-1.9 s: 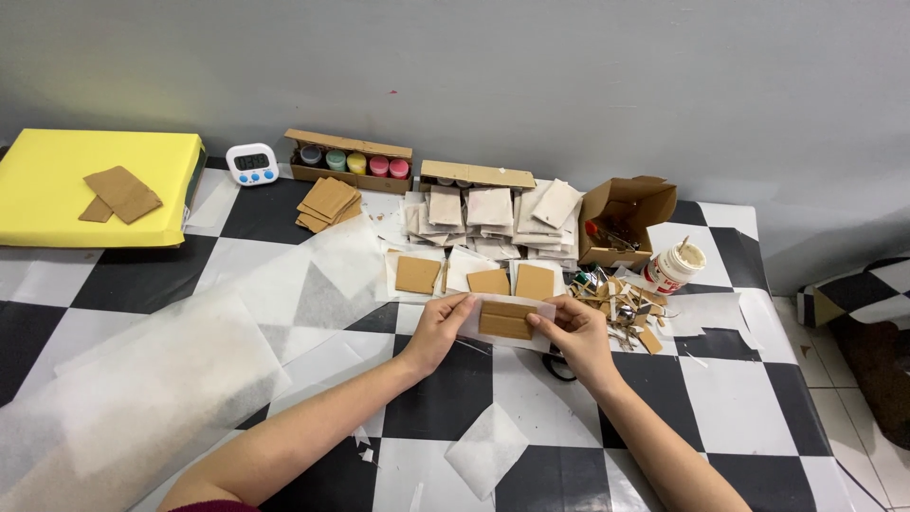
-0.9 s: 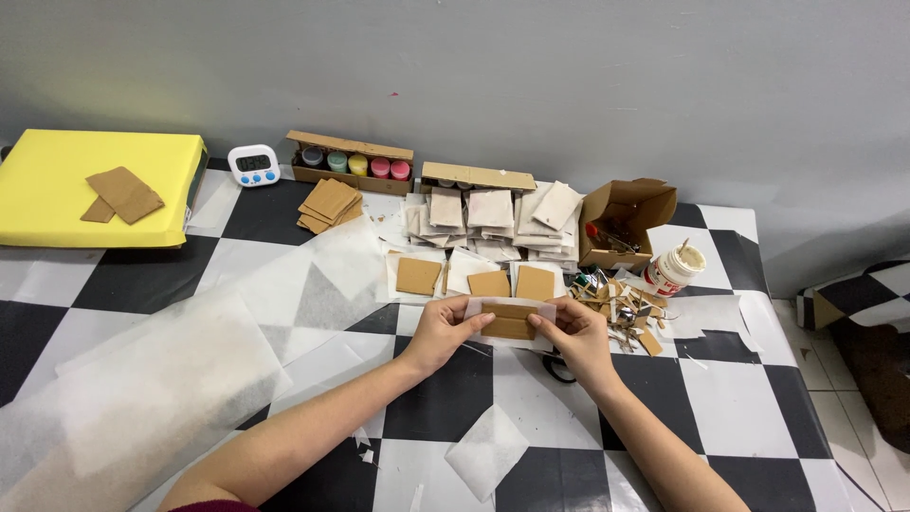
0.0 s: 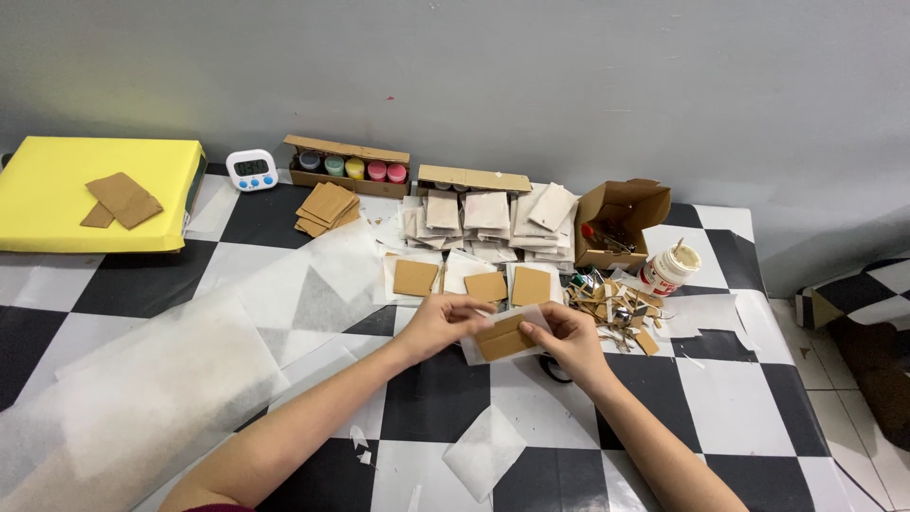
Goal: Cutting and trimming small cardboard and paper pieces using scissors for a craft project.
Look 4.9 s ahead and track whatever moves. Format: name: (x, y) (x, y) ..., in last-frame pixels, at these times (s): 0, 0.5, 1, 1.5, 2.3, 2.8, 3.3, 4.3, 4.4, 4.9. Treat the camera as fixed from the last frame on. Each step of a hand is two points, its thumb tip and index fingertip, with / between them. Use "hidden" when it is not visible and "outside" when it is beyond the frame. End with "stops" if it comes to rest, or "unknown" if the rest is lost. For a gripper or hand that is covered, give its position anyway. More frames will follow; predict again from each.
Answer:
white paper rectangle: (505, 333) (557, 299) (536, 346) (469, 269) (460, 262) (468, 248) (484, 262) (489, 266) stops
creased brown cardboard piece: (505, 337) (484, 361) stops
black-handled scissors: (549, 364) (549, 364) (549, 364) (527, 345) (565, 316) (521, 313) stops
left hand: (493, 323)/(497, 306) (494, 348)/(493, 327) (527, 367)/(538, 347) (469, 295)/(465, 253) (469, 297)/(452, 246) (477, 294)/(456, 229) (488, 308)/(477, 244) (494, 318)/(483, 248) stops
right hand: (516, 325)/(518, 320) (591, 287)/(582, 286) (538, 322)/(542, 295) (558, 369)/(538, 343) (591, 336)/(564, 311) (531, 367)/(515, 319) (533, 360)/(516, 325) (543, 365)/(522, 332) stops

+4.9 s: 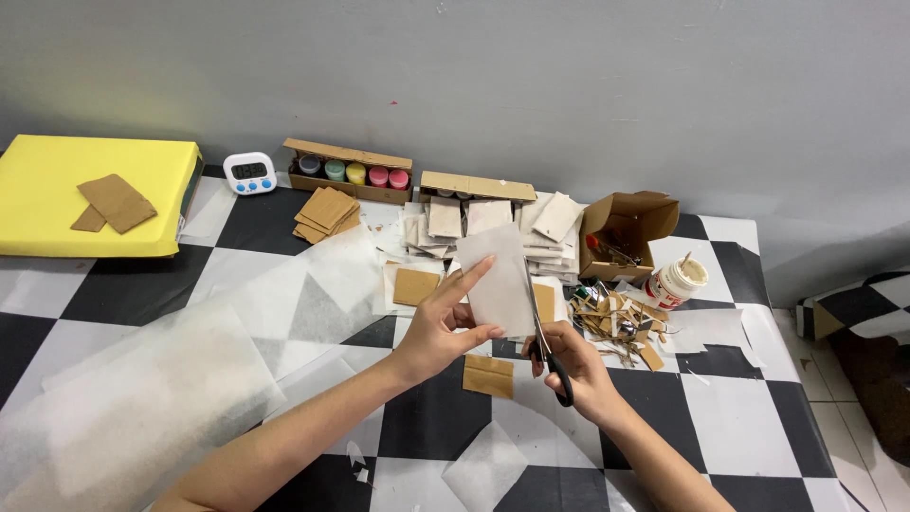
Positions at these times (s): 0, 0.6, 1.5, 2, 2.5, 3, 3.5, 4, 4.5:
white paper rectangle: (498, 282) (499, 286) (504, 293) (507, 297) (507, 302) (509, 303) (510, 305) (508, 306) (502, 361)
black-handled scissors: (539, 336) (540, 330) (542, 325) (544, 323) (544, 321) (545, 319) (545, 318) (570, 305) (577, 309)
left hand: (500, 335)/(491, 262) (501, 338)/(493, 264) (505, 344)/(499, 270) (506, 347)/(503, 275) (506, 352)/(503, 275) (502, 351)/(501, 279) (504, 354)/(503, 283) (505, 353)/(509, 281) (482, 364)/(521, 338)
right hand: (551, 381)/(530, 342) (538, 368)/(535, 344) (545, 370)/(535, 339) (546, 365)/(536, 339) (542, 367)/(537, 336) (541, 362)/(536, 331) (539, 359)/(537, 333) (551, 341)/(556, 315) (535, 349)/(559, 314)

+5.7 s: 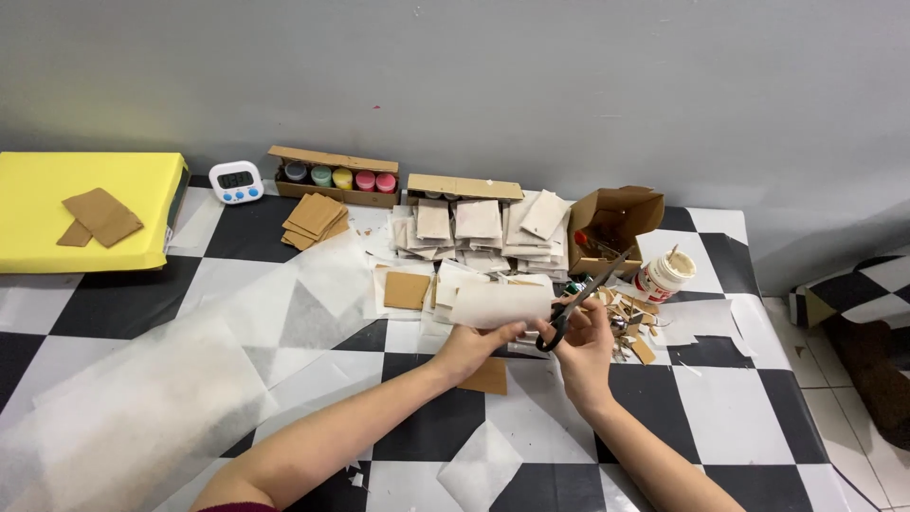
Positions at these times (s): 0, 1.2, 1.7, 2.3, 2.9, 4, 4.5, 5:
white paper rectangle: (502, 306) (470, 270) (471, 271) (476, 273) (475, 273) (474, 281) (473, 281) (495, 282)
black-handled scissors: (579, 299) (524, 332) (527, 323) (532, 337) (530, 326) (531, 323) (530, 320) (579, 290)
left hand: (528, 326)/(519, 311) (500, 289)/(493, 274) (505, 293)/(499, 276) (505, 298)/(499, 280) (508, 297)/(503, 287) (513, 305)/(508, 290) (514, 302)/(506, 282) (518, 316)/(511, 290)
right hand: (535, 322)/(564, 302) (504, 366)/(511, 328) (508, 363)/(515, 333) (518, 375)/(515, 333) (515, 364)/(518, 335) (517, 358)/(522, 333) (515, 354)/(522, 336) (546, 318)/(560, 296)

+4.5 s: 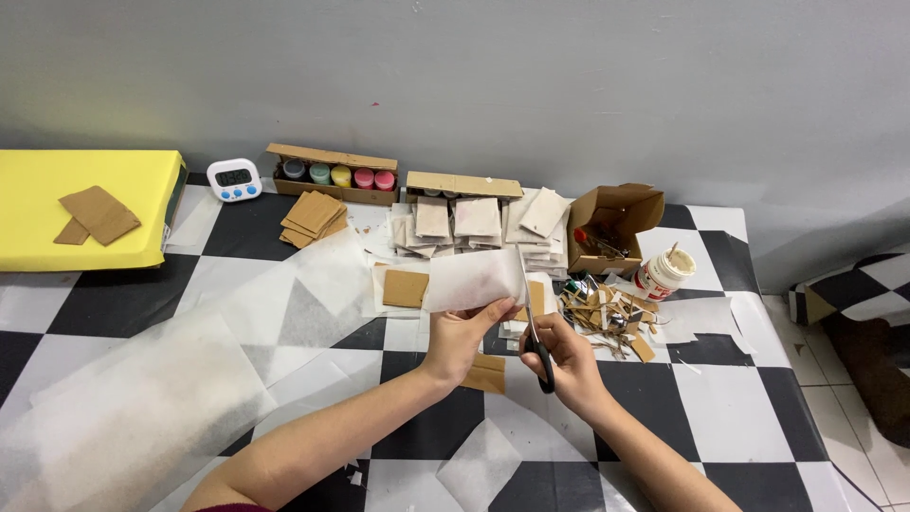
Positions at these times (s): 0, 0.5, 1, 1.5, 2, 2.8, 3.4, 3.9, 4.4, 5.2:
white paper rectangle: (473, 280) (496, 281) (513, 329) (506, 347) (497, 318) (463, 319) (468, 323) stops
black-handled scissors: (530, 319) (580, 289) (582, 286) (585, 295) (572, 293) (525, 347) (526, 347) (525, 341) (562, 310) (533, 344)
left hand: (515, 301)/(507, 281) (519, 315)/(512, 289) (509, 345)/(515, 336) (511, 339)/(491, 357) (511, 307)/(515, 298) (495, 300)/(473, 317) (500, 301)/(481, 320) (500, 301)/(452, 309) (496, 292)/(483, 312) (500, 292)/(466, 315)
right hand: (516, 353)/(523, 335) (547, 318)/(561, 295) (542, 321)/(565, 293) (541, 327)/(569, 301) (534, 333)/(557, 302) (526, 391)/(506, 355) (525, 388)/(509, 358) (521, 383)/(513, 361) (540, 344)/(541, 329) (523, 384)/(515, 352)

